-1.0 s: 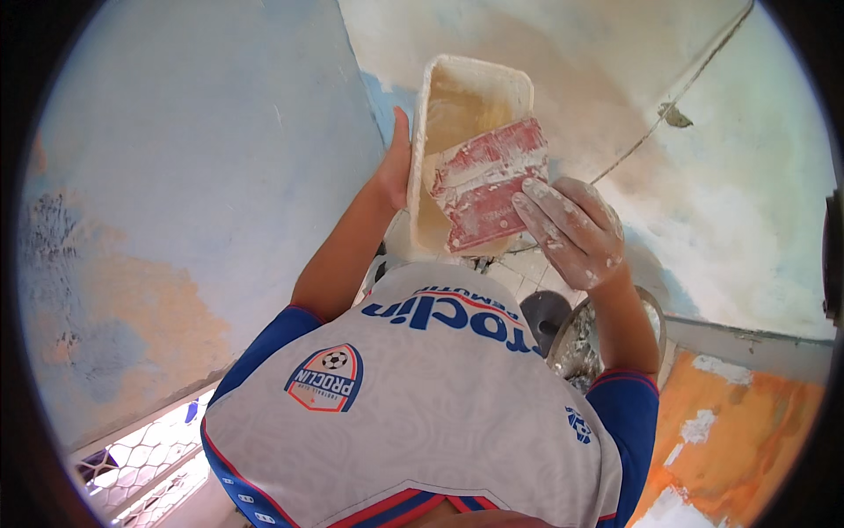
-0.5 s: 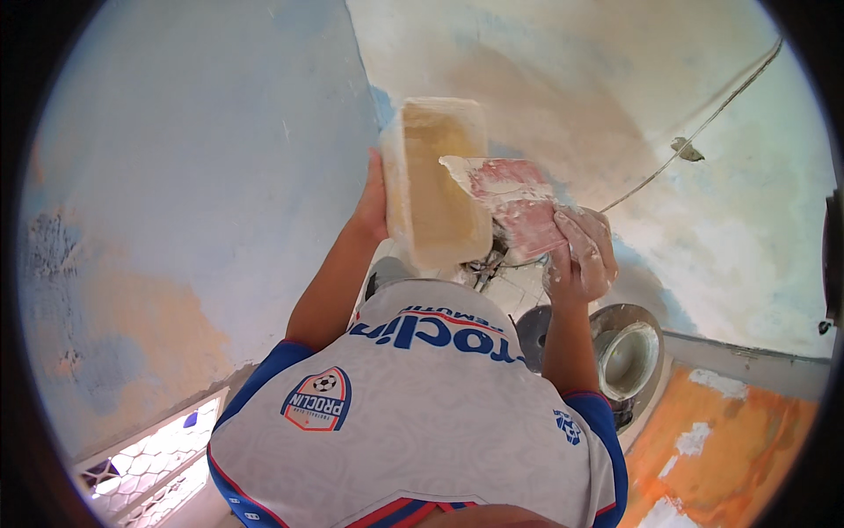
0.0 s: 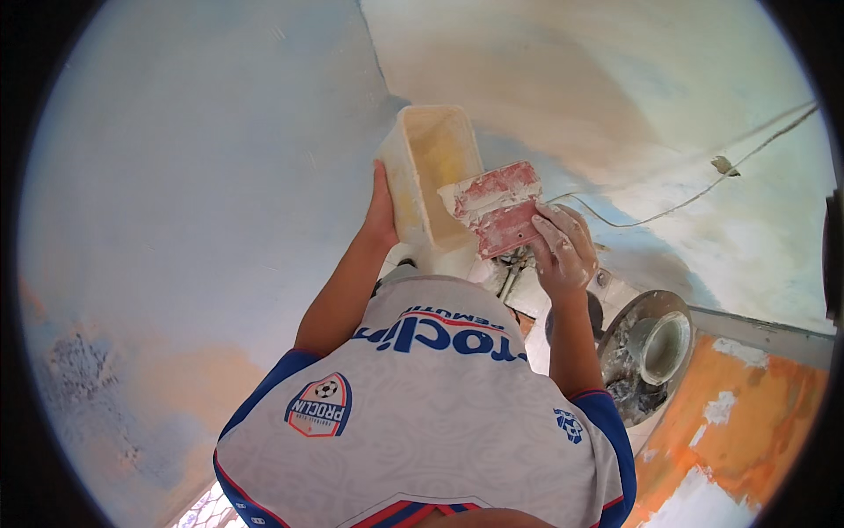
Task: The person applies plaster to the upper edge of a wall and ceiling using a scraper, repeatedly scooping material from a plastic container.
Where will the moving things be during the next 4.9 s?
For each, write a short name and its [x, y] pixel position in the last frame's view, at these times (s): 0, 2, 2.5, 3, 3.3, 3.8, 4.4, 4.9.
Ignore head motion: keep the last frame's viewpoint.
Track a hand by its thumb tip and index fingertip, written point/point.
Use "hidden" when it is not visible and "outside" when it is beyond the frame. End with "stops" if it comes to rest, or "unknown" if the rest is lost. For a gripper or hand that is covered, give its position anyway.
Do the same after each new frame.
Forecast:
rectangular plastic plaster container: [435, 182] hidden hidden [349, 223] [349, 225] [347, 227] [358, 222] [359, 225]
red plastic scraper: [497, 207] [507, 165] [515, 170] [513, 171] [511, 158] [513, 157] [501, 155] [503, 150]
right hand: [529, 230]/[537, 216] [512, 174]/[514, 172] [510, 183]/[520, 182] [515, 181]/[520, 177] [514, 160]/[514, 160] [516, 158]/[516, 160] [512, 163]/[512, 164] [508, 156]/[510, 157]

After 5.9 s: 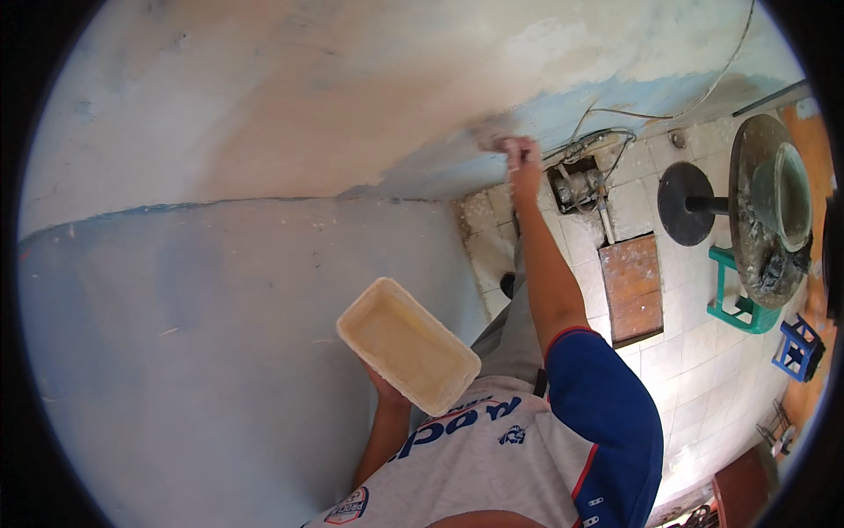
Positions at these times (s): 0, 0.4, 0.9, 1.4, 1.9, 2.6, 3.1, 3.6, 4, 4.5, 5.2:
rectangular plastic plaster container: hidden hidden [421, 332] [427, 332] [428, 336] [426, 336] [425, 336] [416, 301] [420, 278] [537, 269] [656, 241]
red plastic scraper: [501, 143] [483, 148] [468, 138] [467, 158] [460, 154] [473, 136] [473, 146] [573, 197] [561, 305] [688, 351] hidden
right hand: [509, 142]/[517, 141] [512, 138]/[517, 137] [490, 137]/[501, 135] [473, 154]/[484, 146] [481, 152]/[491, 144] [488, 137]/[498, 138] [494, 141]/[504, 144] [580, 200]/[588, 199] [601, 317]/[609, 337] [737, 348]/[748, 291] unknown

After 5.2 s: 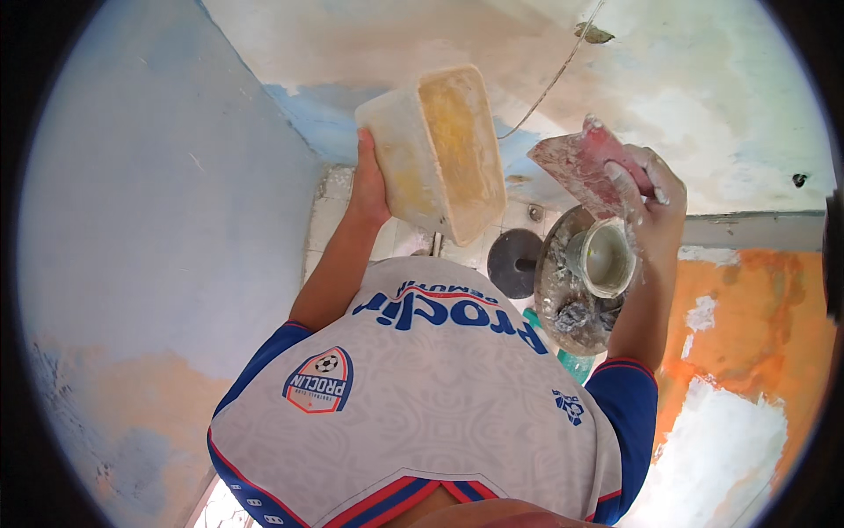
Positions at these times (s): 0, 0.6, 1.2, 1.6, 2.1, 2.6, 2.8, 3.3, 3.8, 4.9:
rectangular plastic plaster container: [435, 153] [437, 141] [446, 140] [443, 132] [445, 138] [446, 137] [454, 147] [449, 149] hidden [402, 164]
red plastic scraper: [588, 165] [557, 190] [568, 192] [571, 182] [567, 173] [565, 177] [574, 160] [559, 198] [548, 189] [500, 158]
left hand: [361, 130]/[409, 121] [359, 119]/[411, 113] [369, 115]/[420, 112] [366, 115]/[414, 107] [367, 121]/[415, 113] [367, 121]/[418, 113] [376, 128]/[426, 120] [367, 132]/[418, 119] unknown
right hand: [613, 168]/[614, 147] [578, 249]/[567, 222] [590, 255]/[579, 227] [593, 240]/[581, 215] [587, 236]/[576, 210] [584, 237]/[575, 207] [590, 220]/[580, 195] [578, 251]/[571, 230] [570, 239]/[557, 216] [526, 184]/[527, 170]

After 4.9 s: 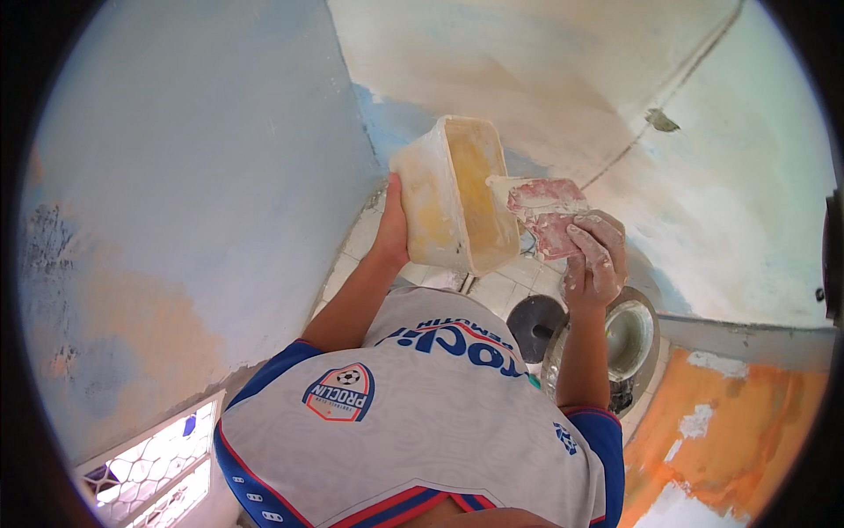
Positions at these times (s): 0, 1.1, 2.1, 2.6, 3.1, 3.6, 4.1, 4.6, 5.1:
rectangular plastic plaster container: [456, 195] [309, 168] [295, 209] [301, 207] [302, 200] stops
red plastic scraper: [546, 211] [416, 139] [381, 89] [378, 92] [388, 98] [375, 97] [387, 90] [374, 97] [384, 96]
left hand: [391, 174]/[436, 172] [265, 151]/[298, 146] [252, 194]/[282, 189] [259, 191]/[288, 186] [260, 184]/[291, 180] stops
right hand: [564, 241]/[568, 227] [427, 147]/[434, 141] [385, 100]/[389, 93] [386, 101]/[390, 94] [392, 104]/[397, 99] [383, 102]/[387, 97] [392, 99]/[396, 94] [379, 104]/[383, 97] [387, 106]/[392, 100]

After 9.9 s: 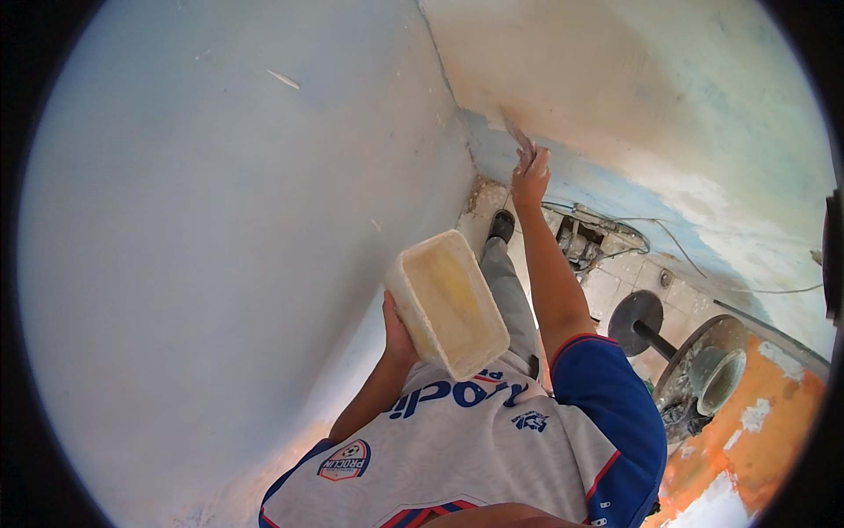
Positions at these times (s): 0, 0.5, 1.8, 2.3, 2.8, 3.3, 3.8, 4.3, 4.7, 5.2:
rectangular plastic plaster container: [447, 304] hidden [507, 263] [617, 301] [653, 352] [655, 362] [652, 364] [647, 350] [645, 349] [660, 367]
red plastic scraper: [518, 137] [529, 141] [629, 336] [724, 391] [738, 417] [742, 402] [747, 394] [733, 420] [715, 430] [717, 419]
right hand: [526, 151]/[531, 145] [534, 150]/[538, 146] [672, 341]/[680, 324] [742, 389]/[758, 370] [758, 415]/[772, 396] [760, 402]/[773, 384] [762, 394]/[775, 376] [722, 437]/[726, 443] [703, 448]/[708, 453] [706, 445]/[709, 443]

